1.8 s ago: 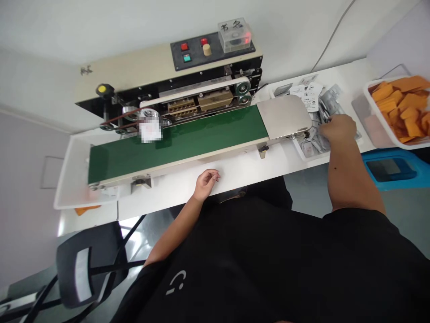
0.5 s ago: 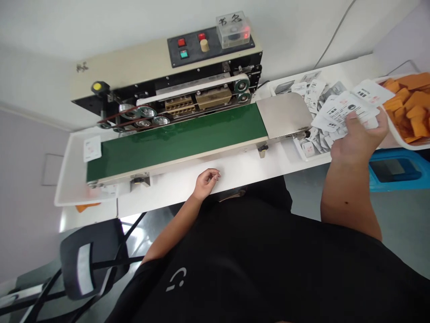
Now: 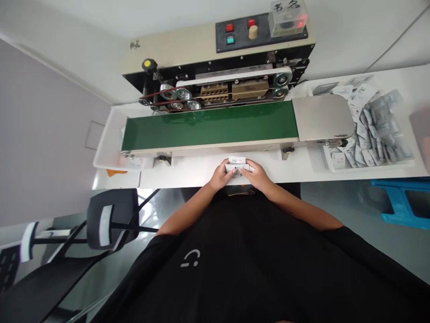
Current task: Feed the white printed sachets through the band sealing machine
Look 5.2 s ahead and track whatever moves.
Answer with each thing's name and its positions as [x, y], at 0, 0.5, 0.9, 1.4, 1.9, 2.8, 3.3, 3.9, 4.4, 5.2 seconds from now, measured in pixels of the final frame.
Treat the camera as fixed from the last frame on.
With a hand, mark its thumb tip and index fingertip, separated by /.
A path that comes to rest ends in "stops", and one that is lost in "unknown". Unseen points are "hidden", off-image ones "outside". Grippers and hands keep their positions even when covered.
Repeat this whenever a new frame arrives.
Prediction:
small bunch of white printed sachets: [237, 165] [229, 161] [231, 161] [231, 161] [231, 161] [238, 168] stops
white printed sachet: hidden [258, 161] [291, 113] [293, 97] [261, 100] [261, 100] [261, 100] [261, 100] [261, 100] hidden
white printed sachet: hidden hidden hidden hidden hidden [247, 159] [296, 103] [272, 98] [147, 114] [147, 114]
left hand: [235, 173]/[233, 161] [228, 162]/[227, 156] [229, 163]/[228, 157] [229, 163]/[228, 157] [228, 164]/[228, 157] [237, 172]/[238, 168] stops
right hand: [239, 170]/[237, 163] [254, 157]/[251, 156] [286, 124]/[288, 117] [293, 105]/[294, 106] [275, 113]/[274, 115] [250, 159]/[254, 164] [299, 111]/[300, 106] [286, 99]/[286, 99] [249, 162]/[249, 160] [265, 148]/[265, 149]

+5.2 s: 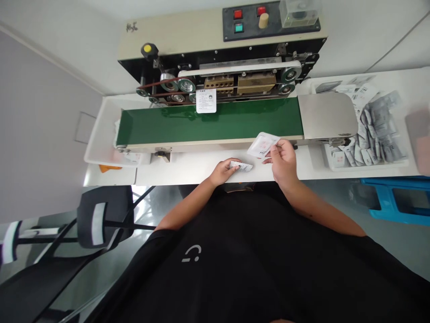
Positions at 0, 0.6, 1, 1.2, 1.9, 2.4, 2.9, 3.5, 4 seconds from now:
white sachet with red stamp: [263, 145] [312, 112] [313, 113] [311, 111] [312, 87] [301, 92] [275, 94] stops
white printed sachet: hidden hidden hidden hidden hidden hidden hidden [238, 162] [261, 144]
left hand: [239, 167]/[240, 163] [239, 167]/[240, 163] [239, 167]/[239, 163] [238, 167]/[239, 163] [238, 166]/[239, 163] [238, 167]/[239, 163] [238, 167]/[238, 163] [234, 164]/[233, 157] [234, 165]/[236, 159]
right hand: [271, 145]/[269, 146] [297, 121]/[302, 113] [313, 107]/[320, 107] [308, 113]/[324, 94] [321, 97]/[325, 90] [307, 100]/[307, 96] [293, 110]/[296, 102] [246, 166]/[246, 165] [265, 150]/[266, 152]

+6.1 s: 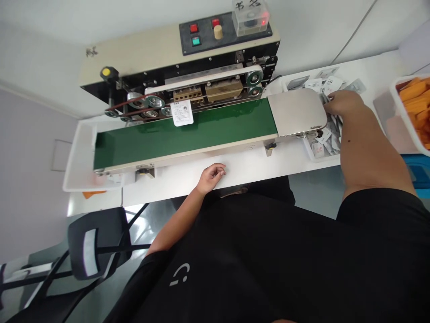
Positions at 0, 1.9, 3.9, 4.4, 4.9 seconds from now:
thick bunch of white printed sachets: hidden [357, 100] [363, 102] [384, 97] [309, 135]
left hand: [223, 173]/[224, 168] [225, 173]/[226, 169] [226, 173]/[227, 170] [226, 173]/[228, 170] [230, 180]/[230, 170]
right hand: [325, 107]/[328, 104] [335, 119]/[370, 90] [357, 111]/[374, 103] [373, 110]/[395, 93] [301, 157]/[308, 138]

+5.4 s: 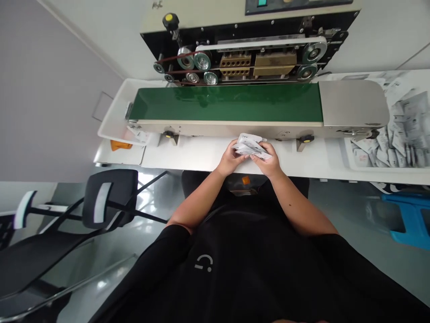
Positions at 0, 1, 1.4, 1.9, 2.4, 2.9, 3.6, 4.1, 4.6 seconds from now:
white printed sachet: hidden hidden hidden hidden [271, 148] [309, 129] [303, 74] [271, 77] [271, 77]
left hand: [247, 157]/[243, 140] [253, 162]/[249, 142] stops
right hand: [251, 156]/[256, 145] [253, 162]/[258, 141] [260, 156]/[261, 147] [260, 155]/[261, 153] [271, 150]/[272, 146] [309, 132]/[310, 128] [312, 75]/[313, 74] [260, 153]/[259, 146] [268, 149]/[269, 148]

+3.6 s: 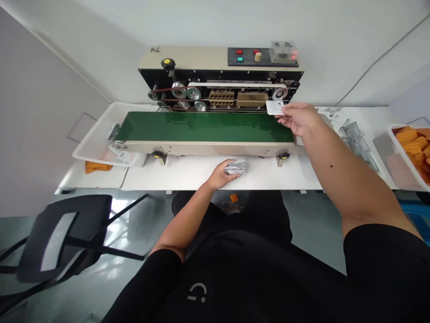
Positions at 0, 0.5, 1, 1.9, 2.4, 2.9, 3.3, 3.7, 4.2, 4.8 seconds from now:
white printed sachet: [275, 108] [251, 109] [251, 109] [251, 109] [251, 109] [251, 109] hidden hidden hidden hidden
white sachet with red stamp: hidden hidden [251, 166] [281, 153] [295, 103] [290, 109] [270, 108] stops
right hand: [281, 109]/[282, 108] [248, 170]/[246, 163] [254, 166]/[254, 165] [286, 155]/[288, 154] [299, 114]/[302, 111] [292, 117]/[291, 115] [285, 110]/[283, 114] [247, 169]/[247, 161] [245, 172]/[242, 166] [259, 165]/[259, 167]

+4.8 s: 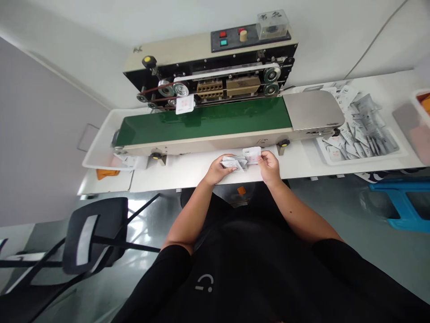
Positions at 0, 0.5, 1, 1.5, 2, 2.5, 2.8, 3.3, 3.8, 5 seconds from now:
white sachet with red stamp: [252, 155] [297, 91] [267, 94] [179, 112] [179, 112] [179, 112] [179, 112] [179, 112] [179, 112] hidden
white sachet with red stamp: hidden hidden hidden hidden hidden [241, 157] [245, 159] [301, 107] [275, 90] [214, 99]
right hand: [256, 157]/[257, 158] [300, 102]/[301, 93] [276, 100]/[277, 93] [259, 149]/[259, 145] [248, 164]/[249, 163] [246, 163]/[245, 157] [245, 161]/[245, 160] [302, 108]/[304, 102] [279, 94]/[281, 95] [249, 164]/[244, 159]

